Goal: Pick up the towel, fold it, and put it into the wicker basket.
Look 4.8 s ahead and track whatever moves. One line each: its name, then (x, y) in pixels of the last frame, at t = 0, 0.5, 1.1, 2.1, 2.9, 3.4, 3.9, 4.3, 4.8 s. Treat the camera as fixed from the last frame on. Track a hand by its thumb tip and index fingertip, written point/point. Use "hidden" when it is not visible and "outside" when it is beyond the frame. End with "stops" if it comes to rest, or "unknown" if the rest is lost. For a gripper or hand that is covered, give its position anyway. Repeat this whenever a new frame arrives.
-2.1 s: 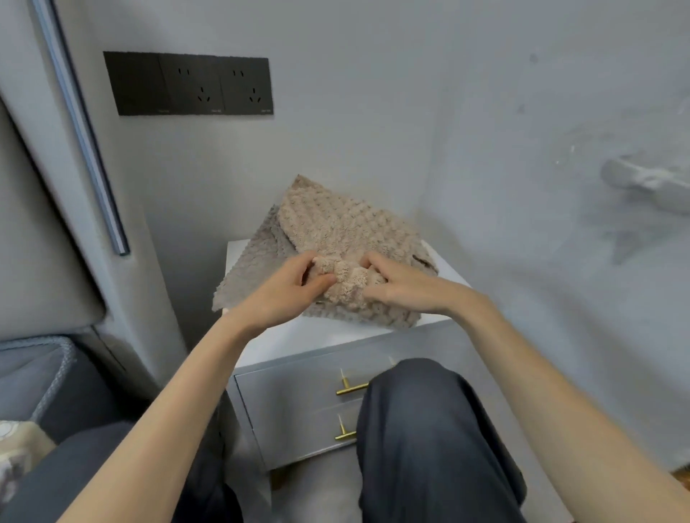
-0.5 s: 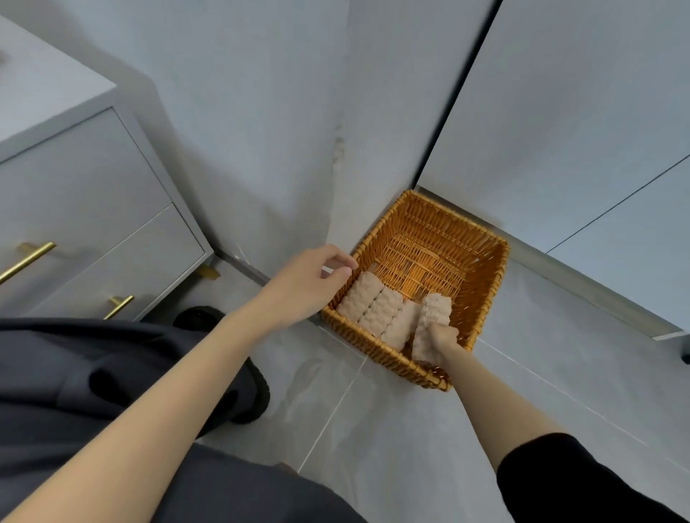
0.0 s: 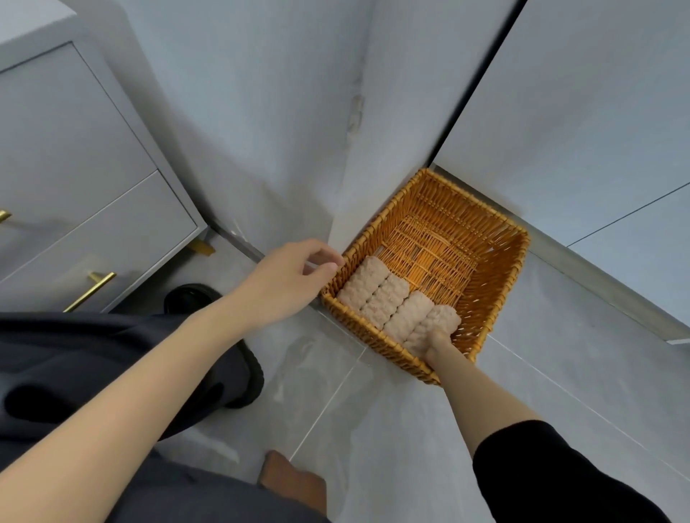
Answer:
beige textured towel: (434, 327) (432, 325) (434, 327) (385, 498) hidden hidden hidden hidden hidden
right hand: (430, 329)/(416, 329) (427, 346)/(429, 342) (425, 332)/(426, 323) outside outside unknown

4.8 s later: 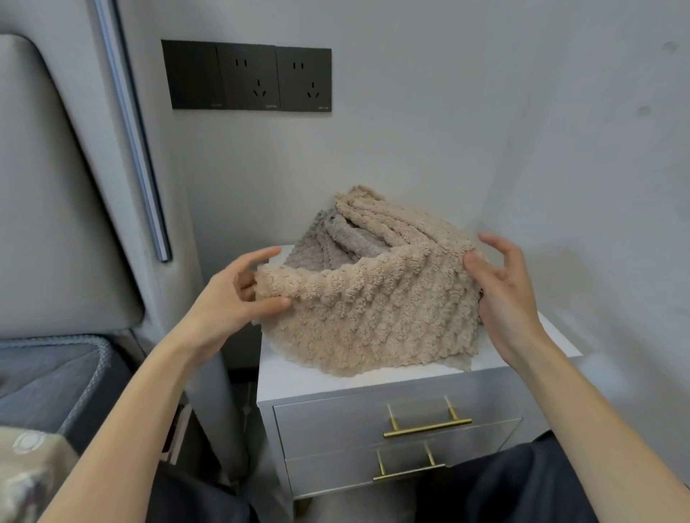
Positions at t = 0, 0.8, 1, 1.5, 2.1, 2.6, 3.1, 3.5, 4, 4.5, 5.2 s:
beige textured towel: (372, 310) (355, 315) (351, 334) (354, 336) (357, 321) (358, 328) (364, 327) (355, 335) (355, 335) (359, 335) (366, 334)
left hand: (290, 305)/(279, 248) (263, 257)/(260, 273) (271, 281)/(254, 300) (270, 306)/(255, 318) (258, 282)/(254, 295) (265, 298)/(256, 305) (339, 314)/(333, 281) (327, 320)/(330, 288) (317, 325)/(319, 291) (320, 321)/(312, 287) (309, 294)/(297, 297)
right hand: (464, 254)/(476, 233) (448, 255)/(450, 266) (422, 277)/(433, 288) (425, 305)/(446, 327) (441, 278)/(448, 294) (436, 300)/(447, 304) (427, 290)/(434, 288) (420, 306)/(411, 292) (334, 324)/(338, 287) (401, 334)/(404, 293) (442, 312)/(446, 322)

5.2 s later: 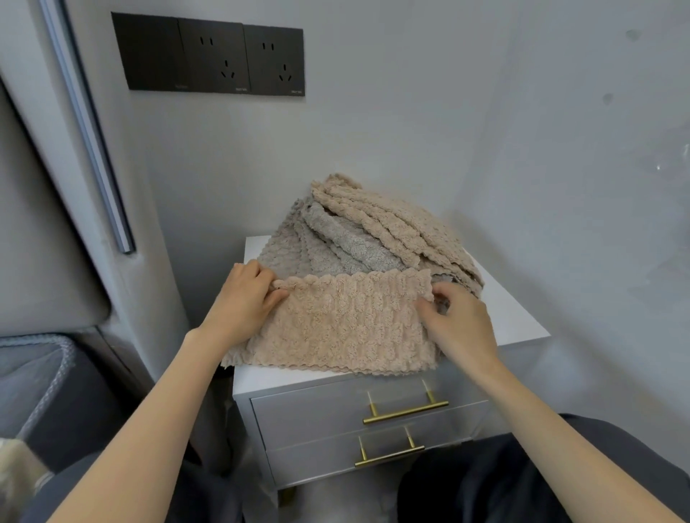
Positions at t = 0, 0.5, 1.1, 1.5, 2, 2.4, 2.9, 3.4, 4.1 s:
beige textured towel: (343, 322) (310, 287) (287, 310) (281, 303) (280, 298) stops
left hand: (286, 285)/(274, 288) (270, 296)/(274, 311) (275, 332)/(285, 341) (269, 332)/(264, 343) (265, 328)/(272, 317) (250, 374)/(273, 330) (259, 342)/(251, 360) (255, 344)/(263, 334) (257, 351)/(267, 333)
right hand: (419, 299)/(423, 309) (356, 199)/(348, 180) (291, 245)/(263, 228) (297, 325)/(291, 318) (317, 364)/(310, 343) (326, 326)/(316, 322) (318, 323)/(321, 326) (312, 330)/(306, 325) (332, 336)/(312, 323)

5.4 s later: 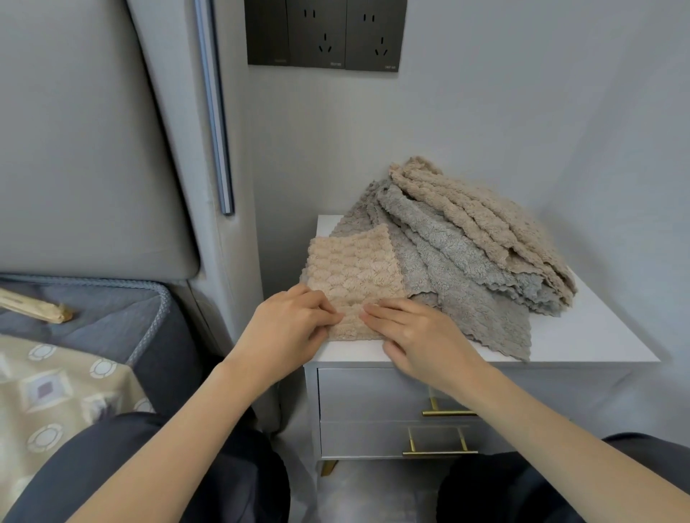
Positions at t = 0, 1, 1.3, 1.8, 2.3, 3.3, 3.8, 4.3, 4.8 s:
beige textured towel: (354, 283) (357, 292) (358, 291) (356, 290) (355, 290) (357, 301) (357, 302) (362, 318) (357, 321)
left hand: (321, 329)/(340, 322) (319, 311)/(304, 330) (321, 311)/(330, 293) (325, 333)/(343, 314) (321, 321)/(334, 302) (322, 325)/(339, 319) (331, 324)/(334, 302) (337, 302)/(326, 315) (340, 315)/(314, 325)
right hand: (384, 340)/(365, 319) (409, 307)/(397, 294) (399, 306)/(389, 280) (393, 342)/(374, 315) (399, 320)/(388, 300) (381, 328)/(364, 315) (394, 326)/(377, 302) (392, 307)/(379, 307) (383, 319)/(405, 321)

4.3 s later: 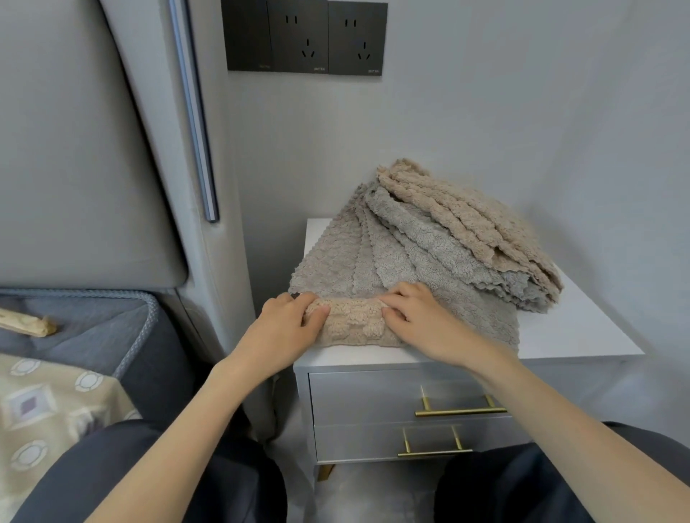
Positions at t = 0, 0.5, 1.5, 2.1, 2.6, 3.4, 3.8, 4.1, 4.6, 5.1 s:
beige textured towel: (353, 321) (347, 325) (470, 279) outside outside outside outside outside outside outside
left hand: (326, 305)/(316, 319) (330, 319)/(304, 329) (425, 247)/(420, 234) outside outside outside outside outside outside outside
right hand: (381, 309)/(369, 309) (373, 322)/(395, 323) (465, 281)/(461, 270) outside outside outside outside outside outside outside

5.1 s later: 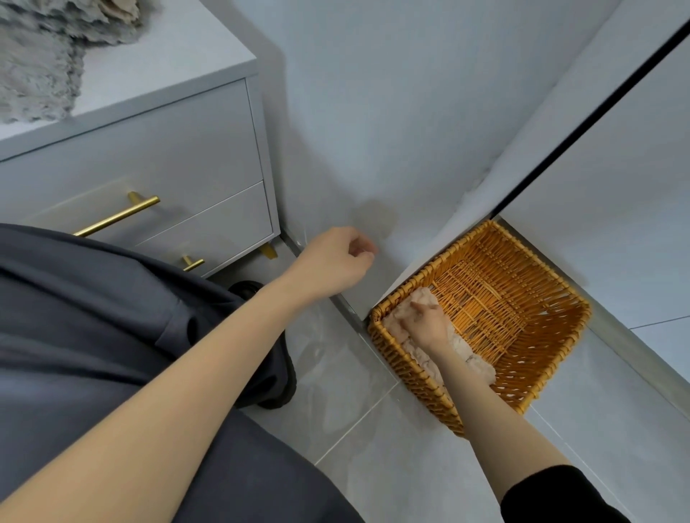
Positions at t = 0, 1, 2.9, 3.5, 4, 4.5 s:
beige textured towel: (410, 312) (379, 381) hidden hidden hidden hidden
beige textured towel: outside outside (52, 3) outside outside outside
left hand: (370, 248)/(377, 243) outside outside outside outside unknown
right hand: (403, 319)/(413, 303) (229, 138)/(201, 114) outside unknown

